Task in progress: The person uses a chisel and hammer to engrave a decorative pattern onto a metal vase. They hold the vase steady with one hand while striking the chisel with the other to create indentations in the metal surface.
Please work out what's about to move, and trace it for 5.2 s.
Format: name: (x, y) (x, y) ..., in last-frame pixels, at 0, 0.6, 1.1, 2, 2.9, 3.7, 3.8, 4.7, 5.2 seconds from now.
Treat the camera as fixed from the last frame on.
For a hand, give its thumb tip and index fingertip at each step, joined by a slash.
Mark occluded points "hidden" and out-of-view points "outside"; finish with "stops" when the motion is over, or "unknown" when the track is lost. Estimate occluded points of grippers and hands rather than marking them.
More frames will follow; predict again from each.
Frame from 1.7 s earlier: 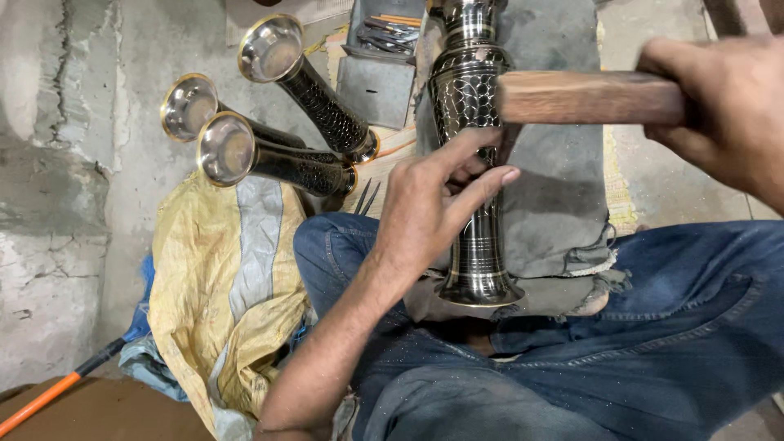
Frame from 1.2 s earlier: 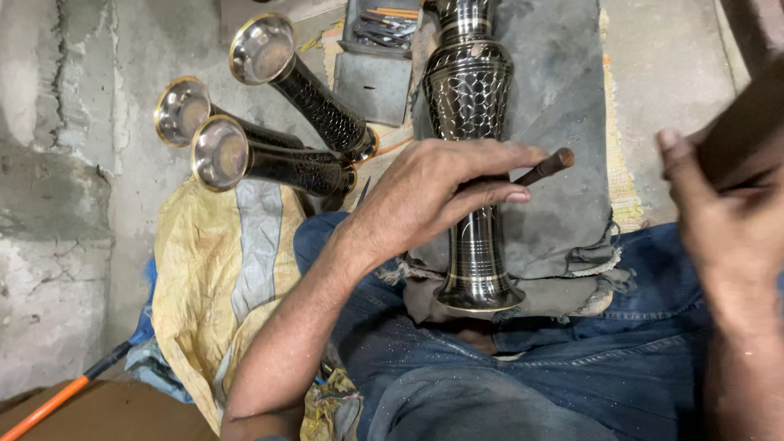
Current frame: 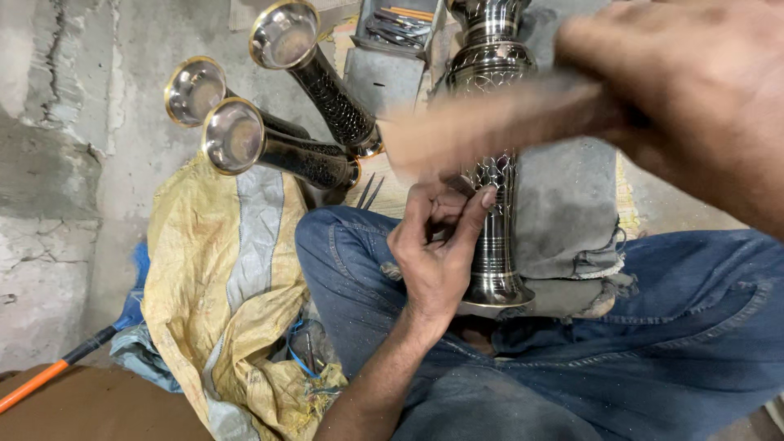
wooden mallet stick: (539, 113) (503, 100) (506, 78) (700, 151) (548, 49) (450, 102) (462, 116) (464, 171) (532, 313)
small metal chisel: (463, 187) (448, 186) (451, 171) (534, 174) (459, 158) (440, 186) (445, 190) (394, 181) (368, 177)
large black engraved metal vase: (491, 157) (491, 157) (491, 157) (491, 157) (491, 157) (491, 157) (491, 157) (491, 157) (484, 140)
left hand: (484, 196)/(457, 193) (460, 186)/(440, 191) (472, 182)/(450, 166) (516, 198)/(537, 157) (470, 176)/(462, 149) (450, 191)/(436, 181) (449, 190)/(435, 184) (457, 212)/(442, 200) (379, 176)/(368, 163)
right hand: (581, 117)/(589, 73) (523, 96)/(510, 50) (557, 85)/(532, 38) (641, 157)/(681, 134) (579, 88)/(569, 41) (474, 82)/(462, 50) (478, 65)/(471, 42) (537, 136)/(527, 91) (547, 324)/(542, 264)

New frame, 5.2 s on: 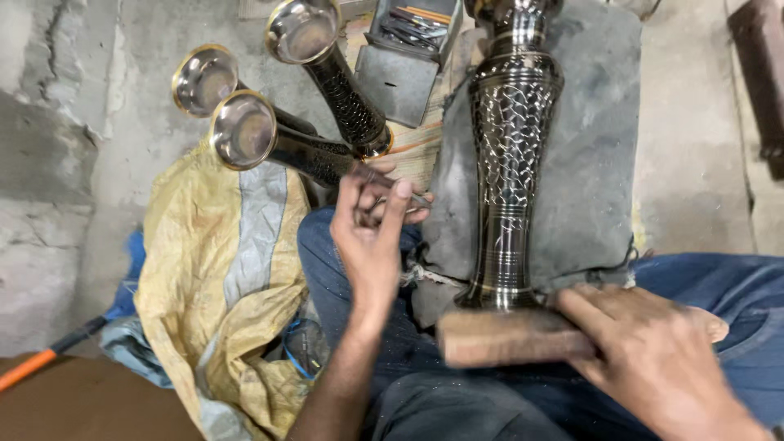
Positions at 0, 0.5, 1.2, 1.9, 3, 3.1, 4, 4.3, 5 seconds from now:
wooden mallet stick: (551, 336) (656, 265) (690, 233) (715, 247) (627, 107) (628, 81) (534, 228) (565, 240) (641, 199)
small metal chisel: (390, 185) (582, 195) (593, 188) (613, 218) (517, 183) (511, 181) hidden hidden (487, 190)
left hand: (403, 185)/(390, 170) (571, 228)/(584, 176) (574, 220)/(587, 178) (591, 239)/(620, 204) (531, 200)/(515, 166) (524, 199)/(507, 166) (488, 255)/(482, 234) (494, 264)/(469, 237) (488, 206)/(474, 177)
right hand: (564, 347)/(564, 285) (619, 301)/(656, 282) (668, 263)/(714, 220) (683, 247)/(728, 237) (667, 137)/(682, 88) (663, 125)/(670, 83) (643, 189)/(619, 139) (667, 214)/(671, 167) (664, 213)/(688, 184)

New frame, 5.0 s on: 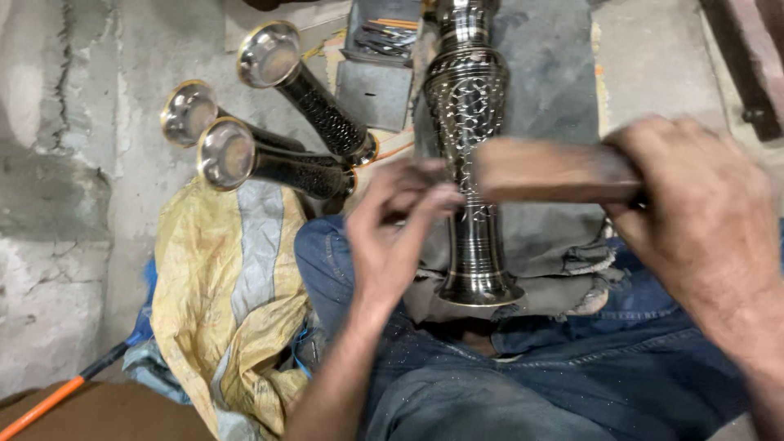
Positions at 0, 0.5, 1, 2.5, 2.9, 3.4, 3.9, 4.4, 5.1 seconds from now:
wooden mallet stick: (582, 173) (642, 193) (633, 209) (583, 138) (642, 207) (705, 223) (700, 120) (572, 68) (553, 104)
small metal chisel: (439, 181) (524, 186) (529, 205) (502, 182) (542, 197) (536, 220) (488, 186) (451, 179) (461, 189)
left hand: (441, 196)/(426, 170) (509, 214)/(532, 168) (505, 226)/(533, 191) (496, 207)/(491, 169) (520, 226)/(541, 185) (516, 241)/(544, 208) (477, 218)/(484, 172) (451, 205)/(441, 168) (465, 217)/(450, 178)
right hand: (606, 183)/(619, 152) (626, 207)/(657, 181) (639, 188)/(661, 194) (598, 161)/(592, 98) (620, 210)/(654, 208) (640, 239)/(674, 229) (631, 164)/(671, 142) (595, 125)/(587, 75) (566, 145)/(553, 86)

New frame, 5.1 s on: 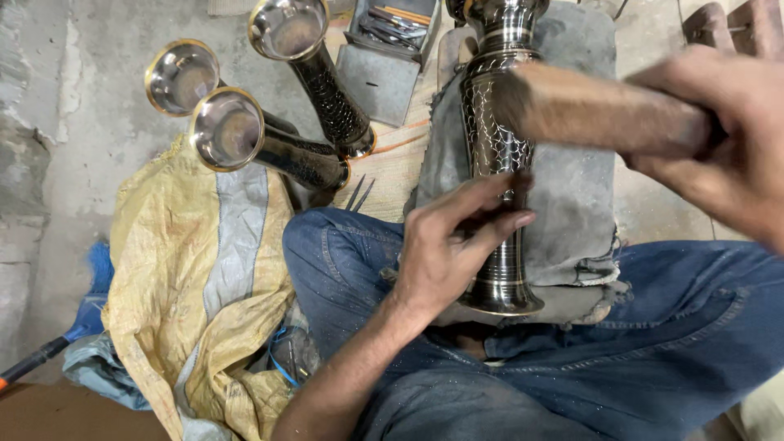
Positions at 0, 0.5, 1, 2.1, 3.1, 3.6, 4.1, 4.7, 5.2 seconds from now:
wooden mallet stick: (625, 120) (659, 182) (730, 207) (713, 238) (588, 354) (560, 347) (597, 124) (601, 129) (644, 169)
small metal chisel: (518, 196) (554, 195) (580, 211) (579, 225) (451, 193) (460, 210) (501, 199) (507, 203) (565, 194)
left hand: (520, 225)/(505, 183) (548, 225)/(549, 177) (560, 242)/(577, 206) (555, 249)/(580, 215) (479, 208)/(469, 183) (476, 217)/(461, 191) (517, 212)/(486, 180) (524, 215)/(500, 190) (564, 223)/(557, 177)
right hand: (631, 163)/(629, 101) (669, 202)/(691, 169) (654, 229)/(687, 225) (667, 237)/(688, 242) (575, 329)/(578, 293) (565, 314)/(557, 288) (641, 136)/(657, 82) (654, 131)/(654, 81) (661, 192)/(677, 156)

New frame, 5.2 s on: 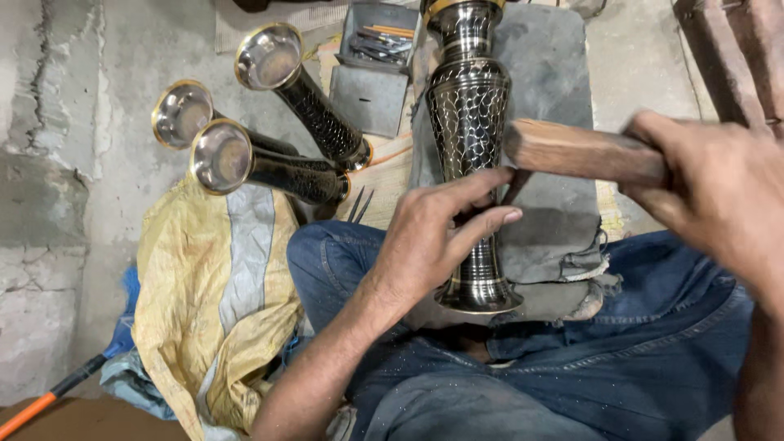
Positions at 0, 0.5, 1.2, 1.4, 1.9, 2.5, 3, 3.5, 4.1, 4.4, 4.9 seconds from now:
wooden mallet stick: (606, 159) (681, 201) (677, 202) (707, 225) (629, 175) (571, 144) (696, 111) (611, 91) (558, 96) (502, 113) (451, 111)
small metal chisel: (512, 191) (548, 212) (534, 201) (540, 221) (513, 195) (480, 197) (487, 202) (467, 202) (459, 196) (429, 200) (414, 213)
left hand: (512, 219)/(506, 175) (527, 241)/(547, 203) (518, 233)/(539, 194) (521, 243)/(549, 211) (500, 227)/(507, 185) (481, 225)/(470, 186) (466, 228)/(485, 189) (457, 226)/(470, 188) (450, 221)/(454, 186) (434, 215)/(431, 181) (422, 214)/(412, 202)
right hand: (625, 181)/(637, 144) (623, 230)/(642, 207) (626, 214)/(665, 200) (643, 211)/(668, 221) (615, 184)/(636, 154) (593, 162)/(594, 129) (622, 156)/(652, 143) (588, 138)/(591, 95) (572, 136)/(560, 95) (550, 116)/(518, 74) (491, 118)/(464, 79)

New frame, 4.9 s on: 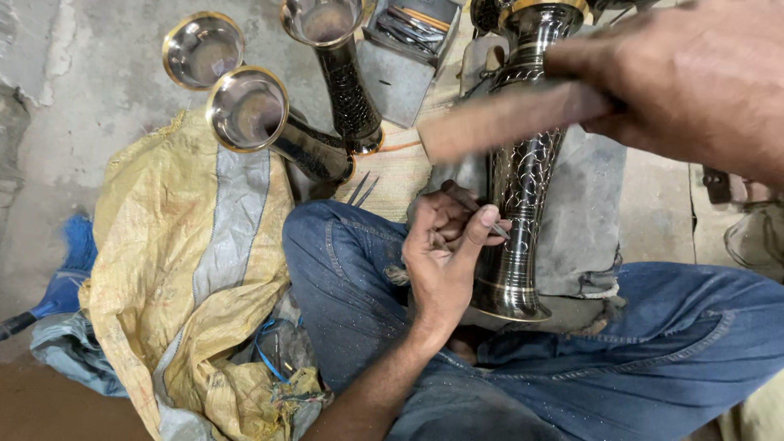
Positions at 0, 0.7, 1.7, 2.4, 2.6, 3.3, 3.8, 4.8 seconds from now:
wooden mallet stick: (539, 114) (554, 136) (538, 104) (629, 132) (622, 169) (679, 204) (659, 254) (591, 142)
small metal chisel: (478, 211) (496, 217) (501, 205) (537, 200) (541, 206) (572, 200) (591, 238) (507, 202)
left hand: (491, 214)/(474, 199) (502, 220)/(487, 194) (516, 215)/(492, 193) (543, 222)/(530, 185) (547, 222)/(533, 183) (564, 232)/(569, 200) (569, 253)/(600, 224) (518, 213)/(504, 180)
right hand: (583, 130)/(564, 84) (608, 143)/(587, 108) (595, 136)/(609, 125) (650, 164)/(661, 126) (651, 184)/(667, 154) (657, 226)/(669, 223) (662, 239)/(676, 234) (630, 140)/(637, 98)

